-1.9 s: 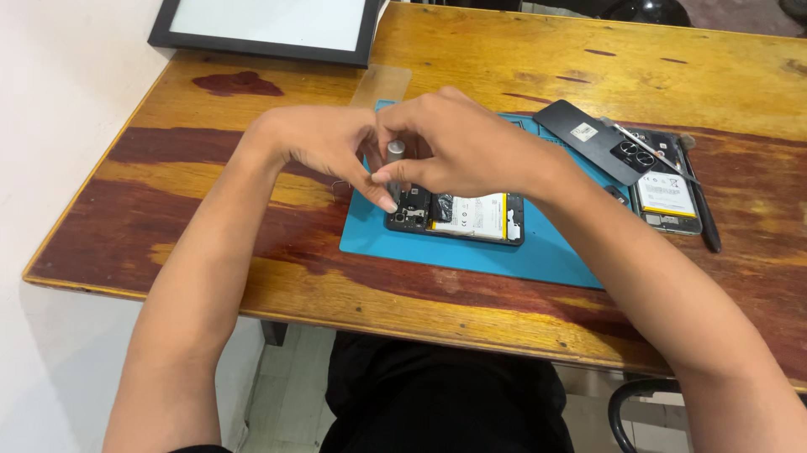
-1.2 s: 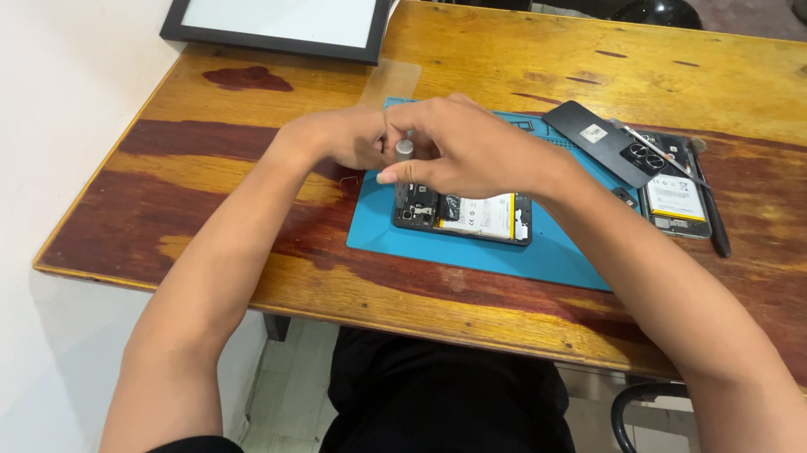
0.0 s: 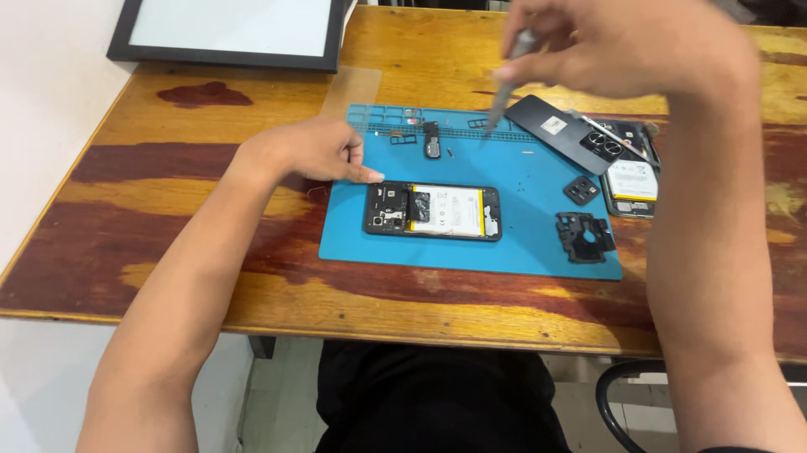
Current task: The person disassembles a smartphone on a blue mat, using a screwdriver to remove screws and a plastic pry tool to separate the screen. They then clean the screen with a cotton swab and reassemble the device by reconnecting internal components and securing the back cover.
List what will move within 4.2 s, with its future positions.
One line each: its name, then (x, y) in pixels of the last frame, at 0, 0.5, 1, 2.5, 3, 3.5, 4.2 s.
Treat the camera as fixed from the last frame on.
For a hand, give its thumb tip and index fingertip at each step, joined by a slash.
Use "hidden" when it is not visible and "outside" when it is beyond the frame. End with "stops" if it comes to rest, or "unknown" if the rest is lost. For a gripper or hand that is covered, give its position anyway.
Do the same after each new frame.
gray precision screwdriver: (507, 84) (540, 117) (535, 118) hidden hidden hidden (490, 40)
left hand: (377, 185)/(345, 171) (377, 183)/(342, 174) (380, 184)/(342, 175) (417, 103)/(423, 129) (418, 99)/(424, 127) (416, 98)/(427, 127) (419, 99)/(433, 132)
right hand: (505, 71)/(514, 53) (541, 106)/(539, 89) (528, 106)/(532, 91) unknown

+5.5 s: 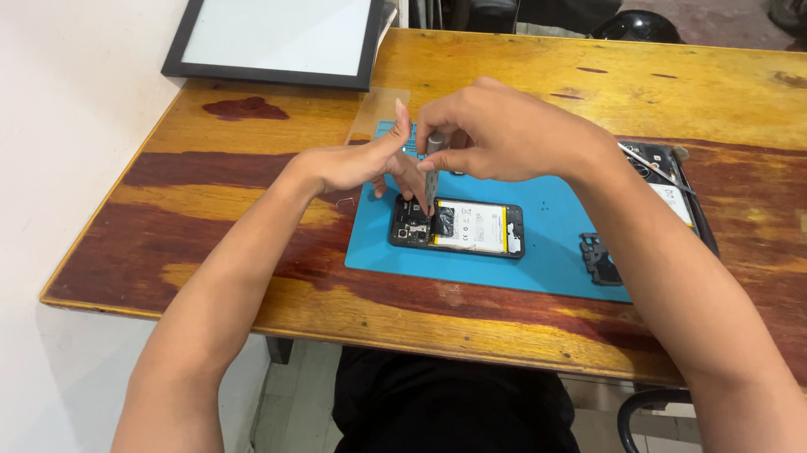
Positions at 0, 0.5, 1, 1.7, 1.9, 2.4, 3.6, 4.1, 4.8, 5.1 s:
gray precision screwdriver: (432, 175) (430, 178) (430, 180) (428, 184) (421, 185) (426, 186) (432, 193) (522, 141) (549, 155) (548, 154)
left hand: (399, 115)/(427, 210) (404, 118)/(425, 208) (407, 123)/(423, 212) (418, 137)/(425, 178) (410, 146)/(418, 176) (416, 141)/(422, 176) (420, 213)/(395, 194) (421, 214)/(390, 192) (425, 211)/(399, 191) (434, 207)/(412, 193)
right hand: (426, 169)/(422, 153) (424, 174)/(420, 156) (425, 178)/(420, 165) (413, 180)/(422, 165) (397, 172)/(413, 165) (406, 166)/(409, 165) (419, 173)/(424, 169) (514, 139)/(515, 138) (548, 139)/(550, 144) (551, 139)/(547, 144)

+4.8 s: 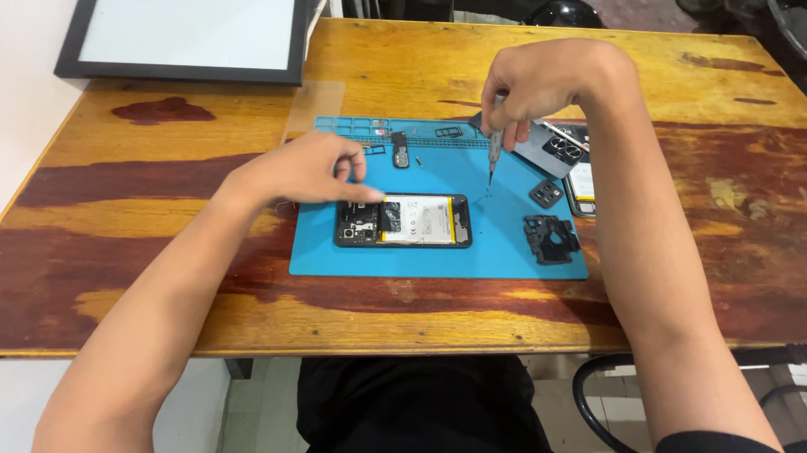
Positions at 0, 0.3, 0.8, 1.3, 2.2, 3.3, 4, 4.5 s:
gray precision screwdriver: (496, 141) (494, 140) (488, 135) (454, 137) (456, 135) (452, 138) (434, 132) (351, 151)
left hand: (376, 207)/(349, 187) (385, 202)/(363, 188) (394, 193)/(381, 182) (428, 204)/(430, 187) (426, 198)/(430, 188) (429, 202)/(429, 192) (414, 193)/(412, 181) (340, 200)/(342, 188)
right hand: (493, 125)/(496, 130) (496, 125)/(493, 131) (483, 125)/(484, 129) (451, 143)/(438, 130) (450, 144)/(443, 129) (449, 145)/(440, 131) (435, 134)/(423, 116) (344, 148)/(351, 122)

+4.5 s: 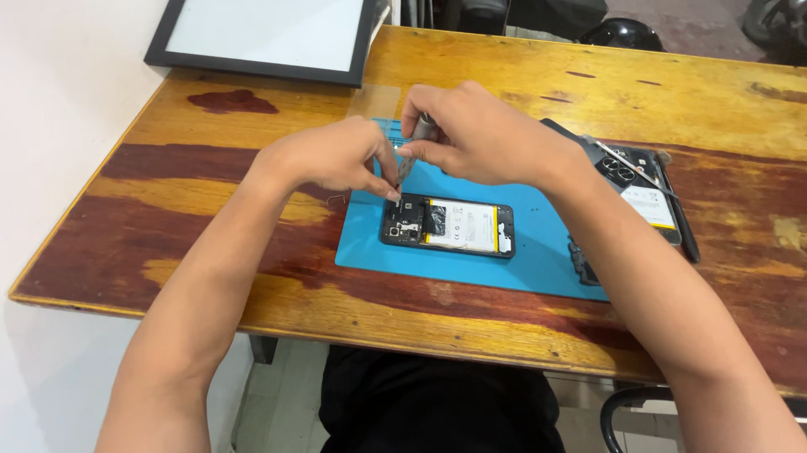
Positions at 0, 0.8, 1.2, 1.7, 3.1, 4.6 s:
gray precision screwdriver: (411, 155) (405, 161) (408, 159) (429, 163) (427, 171) hidden
left hand: (390, 201)/(393, 189) (395, 202)/(389, 191) (400, 196)/(391, 188) (426, 197)/(419, 184) (377, 169)/(398, 168) (397, 185)/(388, 162)
right hand: (406, 151)/(414, 127) (398, 157)/(397, 132) (401, 155)/(402, 130) (428, 151)/(426, 138) (419, 154)/(428, 163) (405, 147)/(394, 144)

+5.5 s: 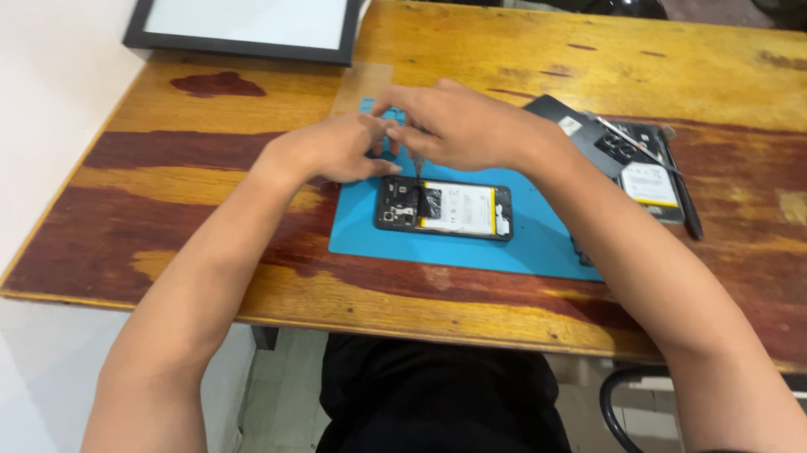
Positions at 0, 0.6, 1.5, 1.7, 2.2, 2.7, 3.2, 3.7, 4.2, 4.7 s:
gray precision screwdriver: (416, 156) (536, 133) (548, 139) (544, 126) (551, 128) (552, 114) (548, 125) (554, 125) (555, 165) (538, 172)
left hand: (393, 173)/(387, 153) (394, 178)/(389, 158) (400, 170)/(390, 158) (442, 180)/(440, 168) (508, 222)/(501, 198) (500, 194)/(502, 189) (501, 190)/(499, 189) (491, 222)/(502, 191) (489, 254)/(511, 205) (490, 253)/(512, 202)
right hand: (391, 133)/(376, 113) (516, 119)/(531, 126) (534, 126)/(552, 135) (529, 118)/(539, 127) (533, 112)/(532, 130) (537, 91)/(532, 96) (542, 115)/(535, 103) (537, 108)/(540, 105) (527, 139)/(553, 157) (515, 145)/(545, 166)

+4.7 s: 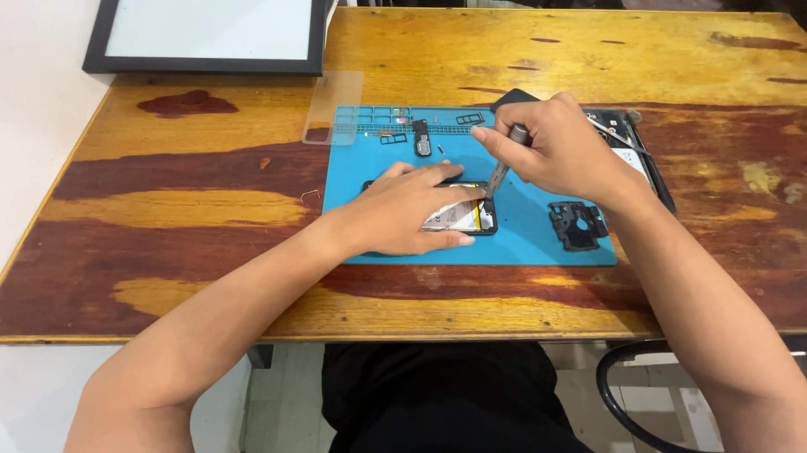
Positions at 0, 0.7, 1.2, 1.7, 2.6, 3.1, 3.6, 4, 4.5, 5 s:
left hand: (466, 245)/(483, 193) (465, 244)/(481, 194) (465, 243)/(480, 193) (465, 244)/(480, 192) (465, 243)/(480, 191) (465, 244)/(479, 190) (464, 245)/(465, 177) (467, 246)/(475, 187) stops
right hand: (478, 138)/(509, 156) (477, 137)/(507, 157) (473, 146)/(499, 160) (482, 128)/(496, 155) (470, 152)/(484, 147) (466, 144)/(485, 144) (493, 191)/(476, 168) (495, 178)/(493, 148) (492, 181)/(501, 151) (514, 155)/(509, 141)

